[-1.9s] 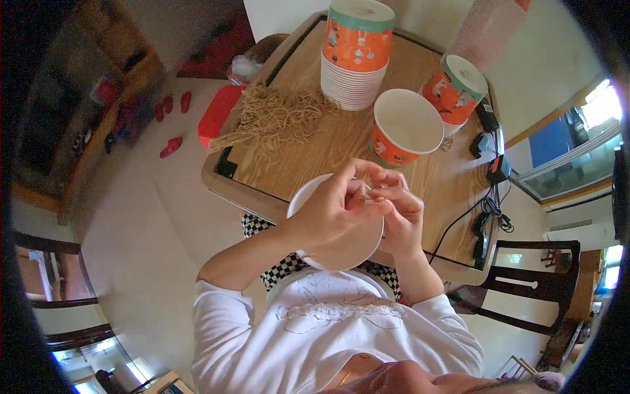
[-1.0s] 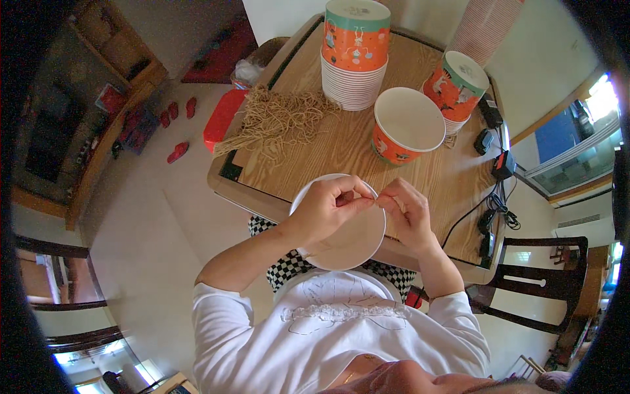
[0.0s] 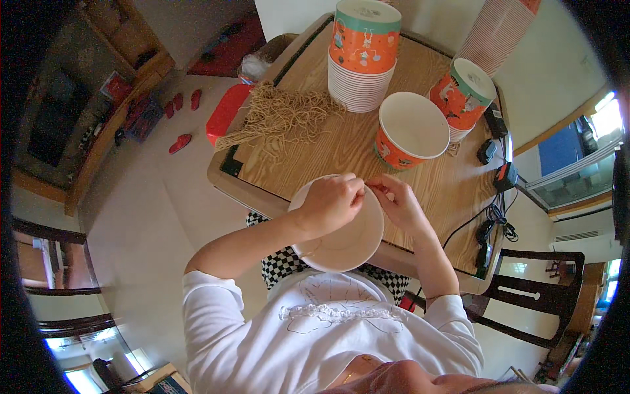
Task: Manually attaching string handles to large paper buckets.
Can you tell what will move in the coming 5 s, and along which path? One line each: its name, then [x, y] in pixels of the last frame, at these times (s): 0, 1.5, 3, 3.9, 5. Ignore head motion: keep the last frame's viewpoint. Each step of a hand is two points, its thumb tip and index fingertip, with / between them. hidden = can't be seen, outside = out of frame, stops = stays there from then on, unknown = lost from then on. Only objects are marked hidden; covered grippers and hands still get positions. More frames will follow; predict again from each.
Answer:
orange paper bucket with white inside: [339, 234] [372, 253] [372, 256] [368, 256] [366, 256]
piece of tan twine: [365, 185] [374, 204] [378, 206] [369, 211] [371, 209]
left hand: [359, 199]/[356, 196] [366, 211]/[361, 207] [373, 209]/[376, 209] [359, 214]/[362, 211] [365, 219]/[369, 213]
right hand: [372, 191]/[369, 185] [377, 201]/[376, 197] [378, 195]/[382, 199] [376, 197]/[378, 196] [372, 204]/[376, 200]

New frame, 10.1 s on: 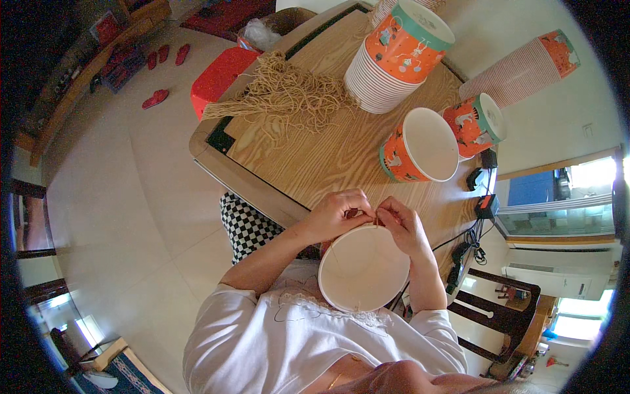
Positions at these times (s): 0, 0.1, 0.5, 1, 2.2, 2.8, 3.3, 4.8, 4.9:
right hand: [379, 213]/[377, 215] [380, 212]/[378, 215] [382, 210]/[380, 211] [378, 213]/[374, 206] [382, 210]/[380, 213] [388, 205]/[381, 194] [382, 212]/[376, 199] [378, 226]/[379, 221] [379, 227]/[379, 222]

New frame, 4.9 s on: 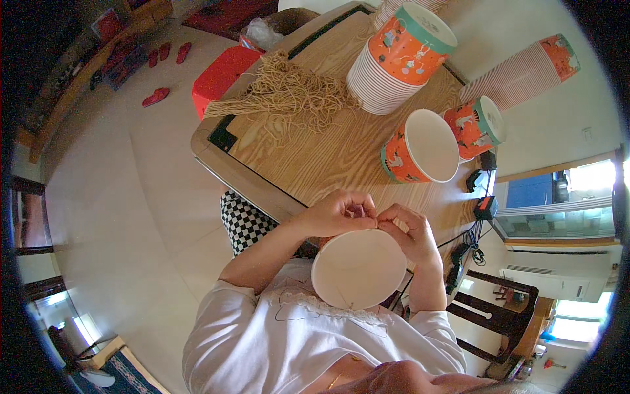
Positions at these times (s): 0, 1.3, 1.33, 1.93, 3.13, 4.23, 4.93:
piece of tan twine: [377, 224] [376, 221] [377, 221] [377, 219] [375, 221] [367, 216] [367, 218]
left hand: [373, 226]/[372, 221] [372, 221]/[374, 217] [372, 222]/[374, 217] [372, 221]/[373, 218] [373, 222]/[373, 218] [368, 207]/[368, 204] [363, 222]/[368, 211]

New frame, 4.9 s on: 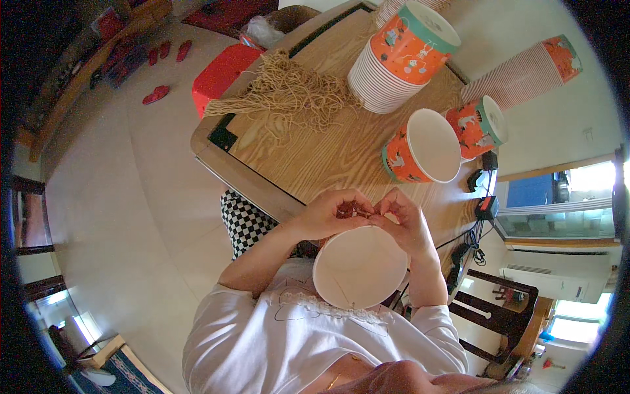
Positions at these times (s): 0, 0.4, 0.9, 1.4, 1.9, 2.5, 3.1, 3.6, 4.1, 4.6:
piece of tan twine: [368, 219] [368, 219] [365, 217] [366, 215] [360, 216] [364, 218] [355, 219] [352, 217] [351, 217] [354, 213]
left hand: [365, 223]/[369, 211] [364, 223]/[366, 214] [360, 219]/[360, 213] [365, 217]/[364, 211] [359, 212]/[359, 208] [362, 219]/[362, 213] [357, 210]/[357, 211] [352, 206]/[352, 208] stops
right hand: [371, 219]/[381, 213] [372, 220]/[382, 214] [370, 223]/[374, 215] [368, 218]/[372, 214] [368, 220]/[370, 215] [369, 219]/[371, 217] [366, 213]/[367, 212] [367, 214]/[367, 210] [365, 214]/[366, 212] [367, 202]/[366, 203]

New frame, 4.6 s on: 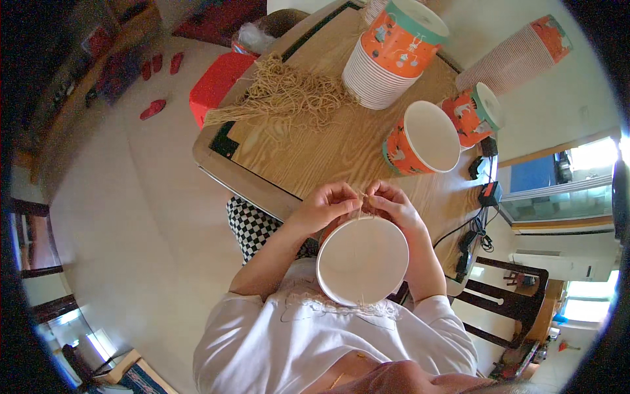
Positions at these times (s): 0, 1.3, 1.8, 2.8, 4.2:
right hand: [370, 197]/[370, 198] [368, 201]/[368, 197] [366, 204]/[367, 201] [373, 208]/[370, 211] [367, 196]/[364, 204]

